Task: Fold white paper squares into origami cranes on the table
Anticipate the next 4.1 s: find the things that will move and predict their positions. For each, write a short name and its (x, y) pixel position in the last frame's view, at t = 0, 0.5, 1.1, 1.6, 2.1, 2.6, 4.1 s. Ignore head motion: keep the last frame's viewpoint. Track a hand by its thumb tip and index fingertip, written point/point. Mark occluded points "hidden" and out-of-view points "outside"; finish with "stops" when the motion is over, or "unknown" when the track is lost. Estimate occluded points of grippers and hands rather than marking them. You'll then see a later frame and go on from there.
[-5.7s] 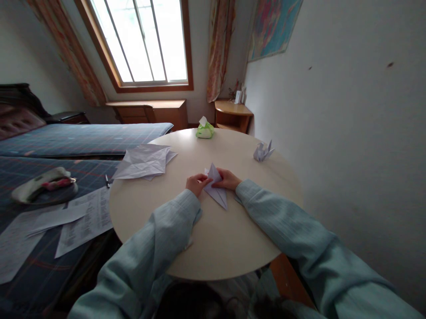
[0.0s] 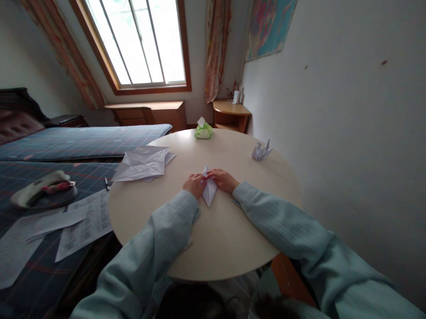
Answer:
left hand: (206, 182)/(208, 179) (197, 183)/(208, 182) (205, 181)/(207, 181) (201, 179)/(204, 179) (202, 182)/(207, 181) (208, 185)/(210, 185) (206, 181)/(207, 179)

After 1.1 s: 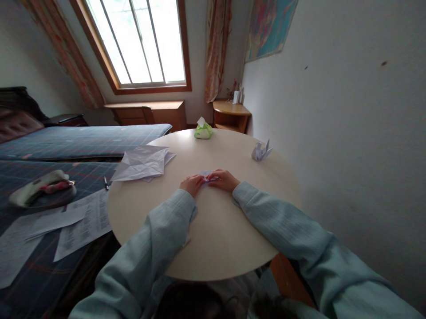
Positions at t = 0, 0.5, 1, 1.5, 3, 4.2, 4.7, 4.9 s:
left hand: (205, 181)/(206, 181) (201, 179)/(204, 179) (201, 182)/(207, 181) (208, 185)/(210, 185) (206, 181)/(207, 179) (206, 174)/(198, 164) (204, 173)/(203, 176) (206, 174)/(204, 178)
right hand: (209, 185)/(208, 181) (211, 179)/(209, 178) (211, 179)/(208, 180) (213, 177)/(213, 175) (210, 183)/(208, 177) (215, 170)/(214, 170) (213, 172)/(208, 173) (211, 175)/(208, 171)

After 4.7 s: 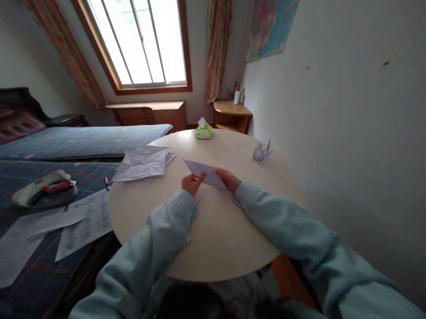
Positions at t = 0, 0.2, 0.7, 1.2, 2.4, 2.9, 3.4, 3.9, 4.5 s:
white folded origami paper: (207, 175) (207, 174) (207, 179) (207, 178) (207, 179) (211, 181) (207, 184) (208, 181) (210, 182)
left hand: (205, 174)/(203, 177) (207, 175)/(205, 178) (207, 174)/(205, 179) (204, 175)/(203, 180) (197, 175)/(189, 161) (207, 184)/(208, 176) (209, 192)/(210, 180) (204, 182)/(207, 182) (206, 185)/(209, 185)
right hand: (214, 172)/(208, 174) (212, 175)/(208, 172) (211, 179)/(208, 176) (211, 181)/(208, 176) (216, 180)/(216, 179) (214, 181)/(211, 175) (210, 190)/(209, 186) (212, 183)/(210, 183) (213, 182)/(209, 178)

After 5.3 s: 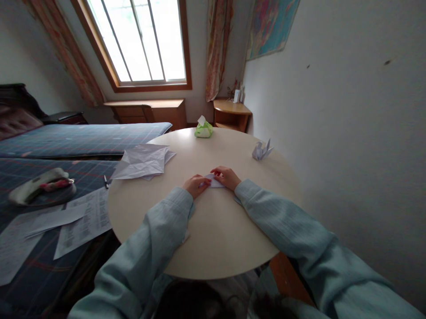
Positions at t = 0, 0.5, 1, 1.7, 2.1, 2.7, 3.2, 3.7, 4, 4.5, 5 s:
white folded origami paper: (212, 181) (213, 183) (212, 183) (211, 184) (211, 182) (210, 182) (209, 181) (208, 181) (208, 174) (209, 165) (211, 164)
left hand: (209, 185)/(212, 185) (208, 185)/(211, 186) (208, 185)/(211, 186) (208, 185)/(210, 184) (208, 183)/(210, 184) (208, 183)/(209, 183) (206, 183)/(209, 179) (208, 182)/(209, 183) (202, 177)/(202, 179) (204, 174)/(204, 173) (204, 174)/(204, 172)
right hand: (215, 177)/(210, 174) (215, 179)/(211, 180) (213, 180)/(211, 182) (210, 187)/(210, 183) (210, 182)/(211, 184) (210, 182)/(211, 184) (211, 181)/(209, 180) (210, 180)/(209, 181) (212, 172)/(217, 171) (206, 174)/(209, 175) (208, 175)/(209, 176)

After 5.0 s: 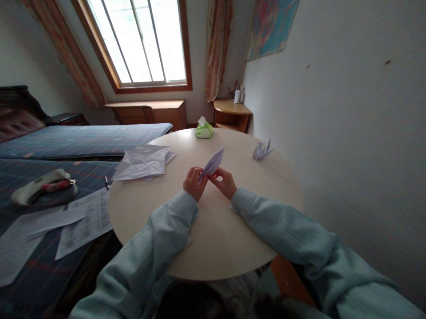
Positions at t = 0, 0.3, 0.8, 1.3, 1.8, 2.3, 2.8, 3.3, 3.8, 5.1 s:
white folded origami paper: (212, 165) (213, 165) (211, 163) (209, 166) (216, 167) (214, 165) (210, 174) (210, 178) (216, 174) (205, 176)
left hand: (205, 175)/(204, 173) (206, 175)/(206, 172) (206, 174)/(205, 171) (207, 174)/(205, 171) (208, 175)/(211, 171) (208, 175)/(210, 169) (208, 173)/(208, 177) (210, 176)/(210, 176) (210, 179)/(213, 176) (204, 172)/(204, 175)
right hand: (208, 175)/(209, 177) (209, 175)/(207, 174) (212, 171)/(211, 171) (210, 174)/(209, 171) (211, 174)/(210, 169) (211, 173)/(212, 172) (211, 172)/(216, 164) (210, 174)/(210, 174) (214, 169)/(213, 169) (209, 174)/(209, 169)

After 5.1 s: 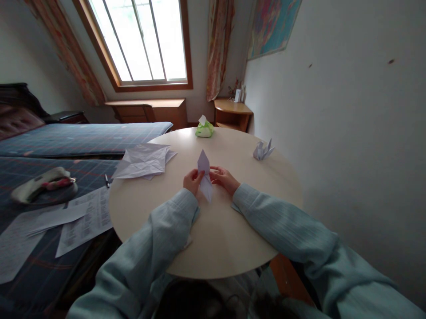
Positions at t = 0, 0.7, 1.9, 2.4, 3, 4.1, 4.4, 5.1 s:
white folded origami paper: (205, 175) (208, 177) (211, 165) (210, 163) stops

